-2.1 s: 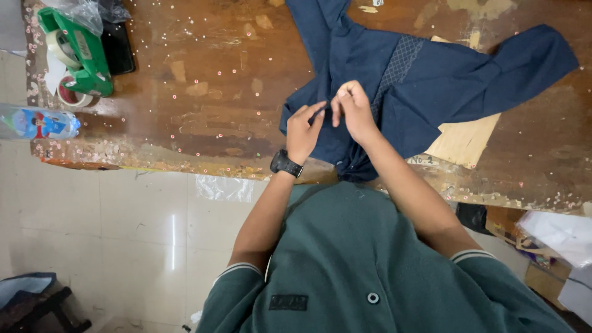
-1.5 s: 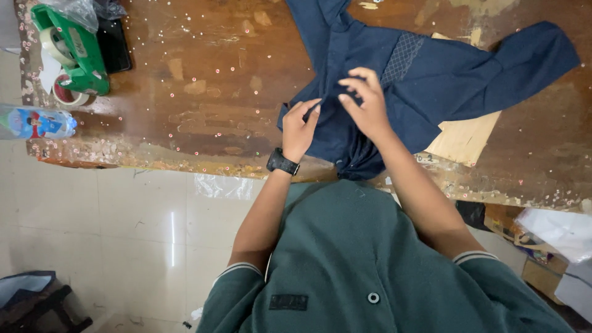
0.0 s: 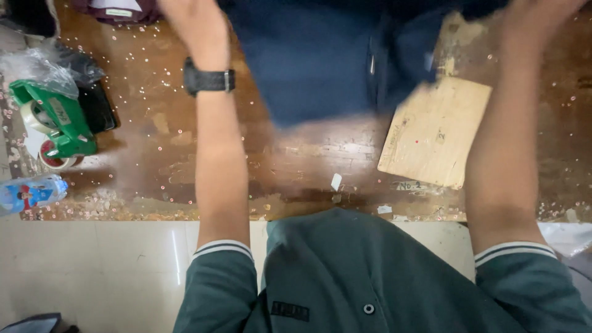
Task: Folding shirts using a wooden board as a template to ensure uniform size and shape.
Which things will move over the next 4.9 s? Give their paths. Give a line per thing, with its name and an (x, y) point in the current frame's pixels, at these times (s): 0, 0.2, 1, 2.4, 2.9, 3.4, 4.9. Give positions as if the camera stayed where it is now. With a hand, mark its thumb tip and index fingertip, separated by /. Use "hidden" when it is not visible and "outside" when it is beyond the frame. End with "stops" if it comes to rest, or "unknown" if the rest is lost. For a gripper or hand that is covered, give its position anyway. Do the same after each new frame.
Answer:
navy blue shirt: (342, 46) outside (347, 94) hidden outside (451, 131) (373, 106)
right hand: (491, 19)/(486, 1) (554, 22)/(553, 1) (413, 131)/(415, 122) unknown

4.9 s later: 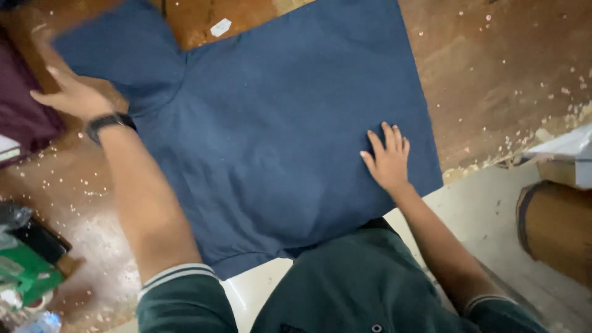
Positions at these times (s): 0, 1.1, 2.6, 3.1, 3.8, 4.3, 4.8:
navy blue shirt: (287, 134) (247, 167) (252, 175) (259, 171) (259, 171) (277, 180) (267, 179)
wooden folding board: (385, 147) (385, 147) (351, 38) (195, 208) (187, 201) (171, 204) (171, 204)
left hand: (61, 76)/(46, 82) (206, 208)/(189, 199) (217, 267)/(198, 269) (165, 282)/(153, 277) (145, 285)/(135, 280) (242, 293)/(236, 287) (160, 276)/(142, 273)
right hand: (361, 154)/(370, 135) (328, 192)/(321, 173) (346, 56)/(333, 50) (173, 184)/(175, 181) (396, 226)/(406, 231) (383, 231)/(370, 225) (408, 191)/(424, 184)

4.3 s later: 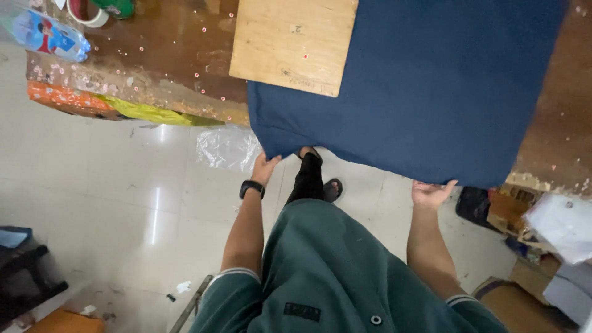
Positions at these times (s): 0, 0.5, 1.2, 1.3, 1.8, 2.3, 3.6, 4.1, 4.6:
navy blue shirt: (398, 74) (411, 53) (423, 16) (421, 13) (423, 5) (420, 14) (402, 54) (394, 54) (395, 62)
left hand: (279, 155)/(275, 147) (274, 49)/(263, 32) (361, 68)/(367, 47) (361, 64)/(366, 42) (371, 33)/(369, 21) outside (291, 48)/(288, 41) (355, 44)/(359, 19) (374, 64)/(376, 41)
right hand: (456, 176)/(439, 170) (542, 132)/(535, 150) (385, 96)/(393, 74) (383, 92)/(390, 71) (565, 52)/(583, 55) outside (359, 39)/(358, 29) (361, 5)/outside (497, 40)/(518, 18)

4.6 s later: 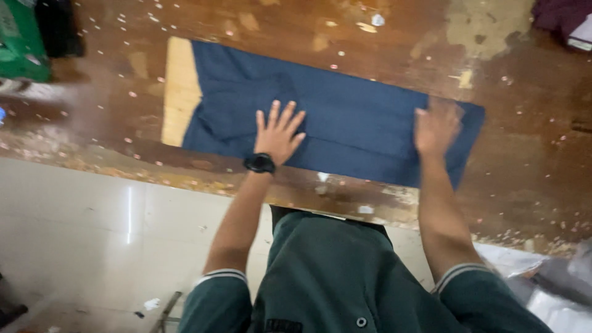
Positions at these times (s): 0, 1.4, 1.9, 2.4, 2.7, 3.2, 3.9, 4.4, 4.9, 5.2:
navy blue shirt: (333, 120) (384, 136) (360, 137) (327, 134) (327, 141) (291, 134) (207, 105) (198, 107) (216, 125) (228, 125)
wooden folding board: (180, 91) (180, 91) (180, 91) (180, 91) (180, 91) (180, 91) (180, 91) (178, 69) (288, 153) (294, 155)
left hand: (304, 136)/(304, 113) (450, 199)/(456, 172) (441, 189)/(438, 171) (343, 161)/(339, 158) (369, 189)/(345, 185) (362, 178)/(359, 168) (180, 146)/(186, 148) (159, 140)/(157, 147) (233, 194)/(228, 184) (242, 192)/(234, 187)
right hand: (423, 111)/(440, 94) (468, 131)/(474, 114) (458, 115)/(466, 108) (413, 154)/(398, 149) (411, 153)/(395, 148) (383, 140)/(378, 137) (159, 86)/(150, 79) (193, 47)/(194, 40) (295, 102)/(278, 102) (302, 109)/(296, 102)

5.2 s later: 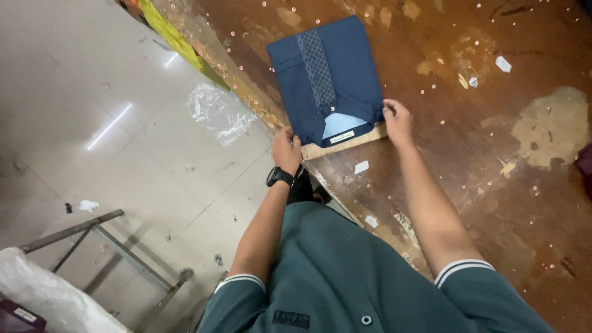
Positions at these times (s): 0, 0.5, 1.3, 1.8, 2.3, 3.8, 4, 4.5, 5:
navy blue shirt: (326, 80) (327, 78) (330, 78) (339, 69) (346, 54) (348, 60) (344, 61) (343, 63) (348, 61)
wooden folding board: (345, 145) (347, 141) (351, 143) (398, 222) (448, 173) stops
left hand: (297, 139)/(293, 131) (303, 131)/(297, 130) (295, 72)/(296, 50) (301, 47)/(298, 18) (343, 110)/(351, 93) (333, 120)/(346, 95) (315, 116)/(322, 94) (310, 117)/(319, 102) (304, 95)/(300, 75)
right hand: (385, 110)/(384, 102) (382, 100)/(387, 93) (348, 148)/(347, 149) (392, 264)/(394, 265) (402, 128)/(403, 125) (353, 118)/(358, 104) (353, 120)/(357, 106) (351, 121)/(356, 106) (386, 107)/(394, 98)

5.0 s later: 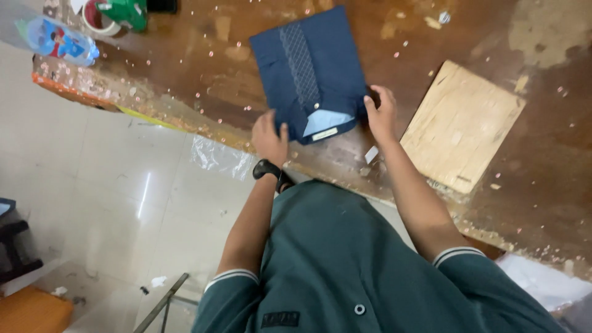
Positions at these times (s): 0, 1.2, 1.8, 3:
navy blue shirt: (310, 76) (355, 81) stops
left hand: (285, 125)/(273, 110) (314, 93)/(305, 80) stops
right hand: (366, 98)/(370, 87) (373, 99)/(375, 104) (375, 96)/(375, 99) (377, 103)/(378, 106)

